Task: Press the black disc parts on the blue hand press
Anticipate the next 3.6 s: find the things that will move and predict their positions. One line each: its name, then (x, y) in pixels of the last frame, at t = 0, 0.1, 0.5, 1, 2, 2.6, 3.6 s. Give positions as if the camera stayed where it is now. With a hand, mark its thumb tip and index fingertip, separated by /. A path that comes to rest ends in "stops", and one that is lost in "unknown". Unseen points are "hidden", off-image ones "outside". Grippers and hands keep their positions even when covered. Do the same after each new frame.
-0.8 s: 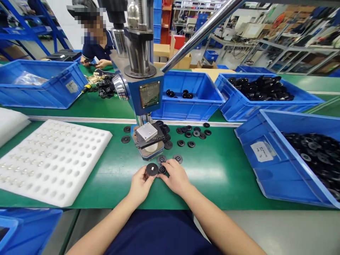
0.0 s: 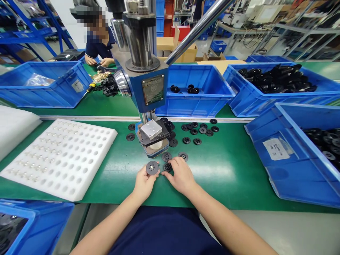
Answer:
large black disc with metal pin: (152, 168) (152, 168) (155, 171) (156, 174) (160, 169) stops
small black disc: (168, 167) (168, 168) (157, 170) (158, 174) (163, 167) stops
left hand: (159, 169)/(158, 164) (158, 169)/(159, 163) (159, 173)/(161, 171) (160, 174)/(162, 173) (162, 173)/(161, 171) stops
right hand: (162, 172)/(166, 164) (163, 170)/(167, 165) (155, 176)/(152, 165) (157, 180)/(153, 172) (161, 173)/(157, 163) (162, 171)/(159, 161) (161, 169)/(157, 159)

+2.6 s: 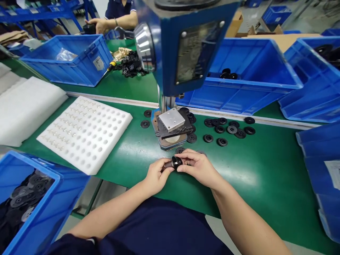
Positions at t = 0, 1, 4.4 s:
large black disc with metal pin: (175, 163) (173, 162) (173, 112)
left hand: (172, 168)/(173, 165) (172, 166)/(172, 164) (179, 114)/(174, 115)
right hand: (176, 170)/(173, 157) (174, 166)/(171, 154) (338, 146)/(318, 135)

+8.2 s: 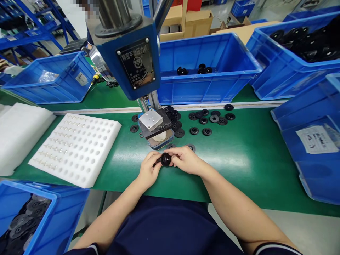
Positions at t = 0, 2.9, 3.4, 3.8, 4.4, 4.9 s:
large black disc: hidden (166, 154) (160, 159) (156, 158) (155, 157) (160, 162)
small black disc: (194, 131) hidden hidden hidden hidden (183, 153)
right hand: (172, 159)/(161, 155) (164, 156)/(162, 152) (165, 160)/(154, 154) (164, 165)/(152, 154) (165, 173)/(157, 155) (181, 156)/(183, 153)

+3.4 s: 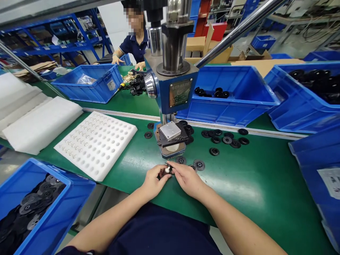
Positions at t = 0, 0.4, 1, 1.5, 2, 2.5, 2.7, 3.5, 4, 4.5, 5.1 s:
large black disc: (169, 169) (166, 167) (164, 166) (169, 171) (166, 169) (163, 164) (162, 166) (166, 170) (166, 172) (166, 174) (165, 175)
small metal pin: (167, 170) (166, 168) (164, 165) (169, 171) (166, 168) (163, 164) (162, 165) (166, 170) hidden hidden hidden
small black disc: hidden hidden hidden (191, 168) (175, 172) (173, 167) (173, 170) (178, 161) (169, 171) (168, 175) (166, 175)
left hand: (169, 174)/(168, 171) (168, 173)/(164, 175) (166, 172)/(164, 169) (170, 174)/(170, 173) (167, 170)/(167, 173) (168, 169)/(167, 170) (165, 168)/(166, 168) (167, 171)/(168, 176) stops
right hand: (174, 170)/(165, 163) (173, 175)/(163, 162) (174, 183)/(168, 164) (190, 170)/(192, 168) (175, 175)/(172, 162) (171, 173)/(172, 165) (171, 173)/(170, 166) (176, 167)/(174, 157) (168, 177)/(167, 168) (166, 178)/(165, 168) (165, 179)/(163, 169)

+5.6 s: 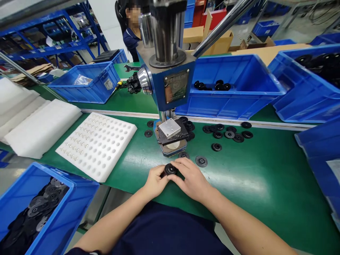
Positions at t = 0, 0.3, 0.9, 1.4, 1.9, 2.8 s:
large black disc: (170, 170) (167, 167) (162, 133) (169, 119) stops
small metal pin: hidden hidden (159, 129) (169, 113) stops
small black disc: (171, 169) (168, 163) (165, 133) hidden hidden hidden
flat grey-black disc: (184, 155) (184, 155) (203, 135) stops
left hand: (172, 173)/(170, 176) (170, 170)/(171, 172) (164, 130)/(154, 123) (178, 121)/(175, 115) (174, 123)/(175, 119) (175, 122)/(176, 121)
right hand: (169, 174)/(167, 163) (184, 155)/(179, 158) (193, 149)/(192, 150) (238, 115)/(227, 115) unknown

